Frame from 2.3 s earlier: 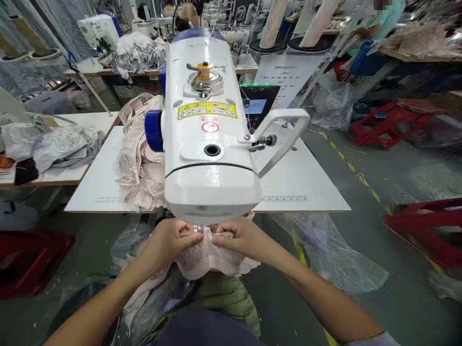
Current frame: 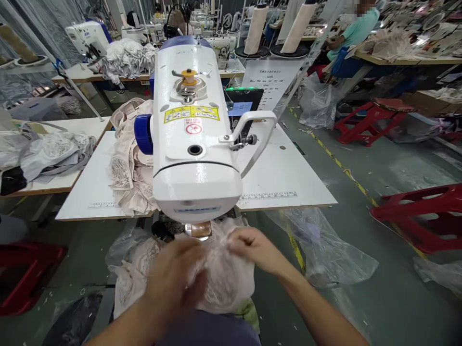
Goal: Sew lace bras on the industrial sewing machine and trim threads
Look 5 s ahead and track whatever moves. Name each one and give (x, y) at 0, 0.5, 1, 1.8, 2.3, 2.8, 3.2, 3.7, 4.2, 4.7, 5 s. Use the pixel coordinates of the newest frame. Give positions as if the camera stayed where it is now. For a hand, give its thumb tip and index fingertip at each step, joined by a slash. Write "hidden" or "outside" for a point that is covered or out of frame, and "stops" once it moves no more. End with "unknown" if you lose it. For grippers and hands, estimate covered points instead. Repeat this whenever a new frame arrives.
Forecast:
pale pink lace bra: (222, 266) (212, 254) (211, 253) (211, 246) (224, 244) (221, 249) (228, 241) stops
pale pink lace bra: (137, 269) (137, 269) (137, 269) (137, 269) (137, 269) (121, 285) (126, 288) (166, 310) (212, 293) (205, 271) (216, 289)
left hand: (198, 262)/(202, 244) (187, 222)/(185, 230) (183, 220)/(186, 218) unknown
right hand: (227, 247)/(227, 251) (204, 225)/(224, 234) (203, 221)/(216, 231) (227, 233)/(234, 245) (274, 241)/(283, 251) (210, 253)/(217, 248) (202, 255)/(207, 234) (195, 321)/(216, 317) (243, 295)/(235, 265) (220, 278)/(213, 240) (220, 279)/(208, 242)

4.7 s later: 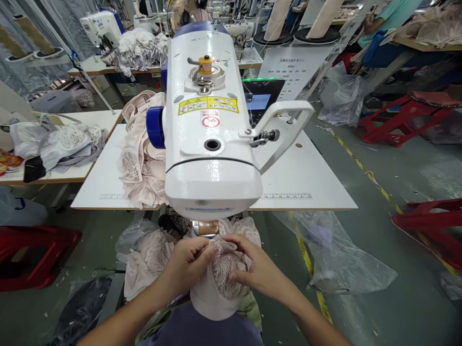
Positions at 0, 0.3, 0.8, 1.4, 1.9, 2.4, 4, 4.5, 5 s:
pale pink lace bra: (219, 277) (226, 294) (217, 248) (217, 244) (217, 248) (231, 253) (217, 239) (215, 242) (219, 240)
left hand: (216, 246)/(207, 263) (225, 258)/(206, 270) (200, 219)/(189, 234) (193, 219)/(194, 223) (188, 216)/(182, 227) (187, 230)/(189, 222) (194, 205)/(183, 213) unknown
right hand: (227, 275)/(220, 236) (227, 276)/(215, 238) (215, 222)/(226, 232) (216, 218)/(216, 217) (229, 264)/(226, 262) (255, 248)/(245, 257) (216, 219)/(217, 210) (242, 224)/(226, 219) (255, 219)/(248, 214)

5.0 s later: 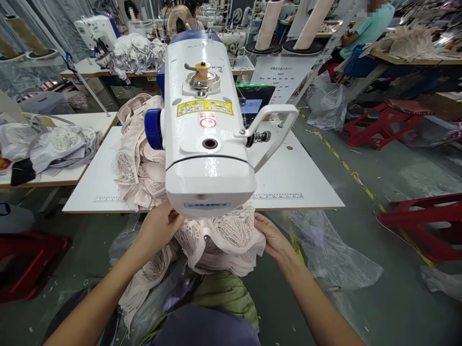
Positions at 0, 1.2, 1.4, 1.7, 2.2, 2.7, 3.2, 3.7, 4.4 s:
pale pink lace bra: (217, 239) (213, 248) (214, 248) (214, 245) (215, 244) (216, 240) (218, 249) (225, 245) (225, 245)
pale pink lace bra: (148, 277) (148, 277) (148, 277) (148, 277) (148, 277) (148, 277) (147, 268) (130, 287) (218, 304)
small black thread snips: hidden hidden hidden (169, 221) hidden hidden hidden (100, 290) hidden
left hand: (182, 214)/(181, 215) (186, 213)/(186, 216) (185, 213)/(183, 219) (177, 217)/(177, 212) (199, 264)/(192, 240) (171, 245)/(179, 228) (135, 267)/(133, 261) (151, 304)/(148, 323) (207, 270)/(191, 280)

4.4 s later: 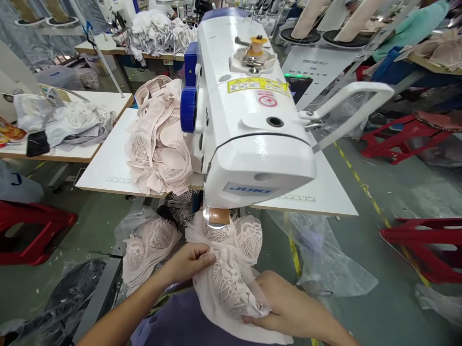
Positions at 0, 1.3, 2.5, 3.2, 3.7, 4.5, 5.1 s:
pale pink lace bra: (230, 288) (263, 208) (261, 249) (247, 223) (247, 218) (231, 230) (248, 242)
left hand: (217, 257)/(200, 264) (213, 203)/(206, 207) (240, 264)/(251, 243) (209, 208)/(202, 217) (205, 200)/(202, 200) (199, 201)/(195, 207) (250, 281)/(260, 248)
right hand: (243, 323)/(259, 321) (229, 205)/(227, 209) (265, 277)/(261, 294) (227, 213)/(234, 221) (228, 206)/(237, 211) (243, 220)/(237, 217) (246, 268)/(242, 274)

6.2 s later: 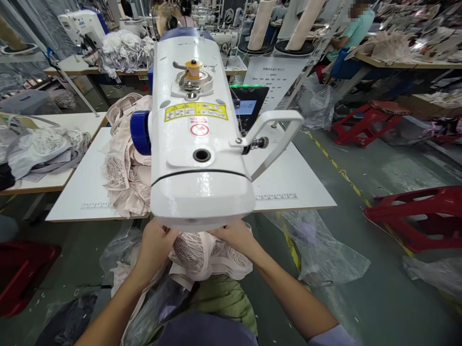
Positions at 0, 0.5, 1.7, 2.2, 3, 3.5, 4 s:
pale pink lace bra: (208, 255) (209, 249) (222, 246) (227, 245) stops
pale pink lace bra: (126, 274) (126, 274) (141, 275) (116, 307) (214, 337) (206, 263) (197, 256)
right hand: (205, 226)/(218, 234) (222, 231)/(235, 244) (215, 247)/(217, 228) (183, 295)/(184, 251) (231, 323)/(218, 258) (207, 227)/(224, 240) (210, 233)/(207, 223)

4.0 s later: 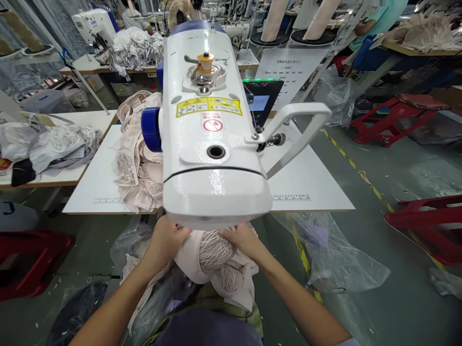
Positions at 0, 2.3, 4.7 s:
left hand: (190, 223)/(188, 229) (207, 265)/(192, 273) (181, 233)/(183, 222)
right hand: (216, 231)/(213, 222) (220, 271)/(216, 264) (258, 219)/(252, 218)

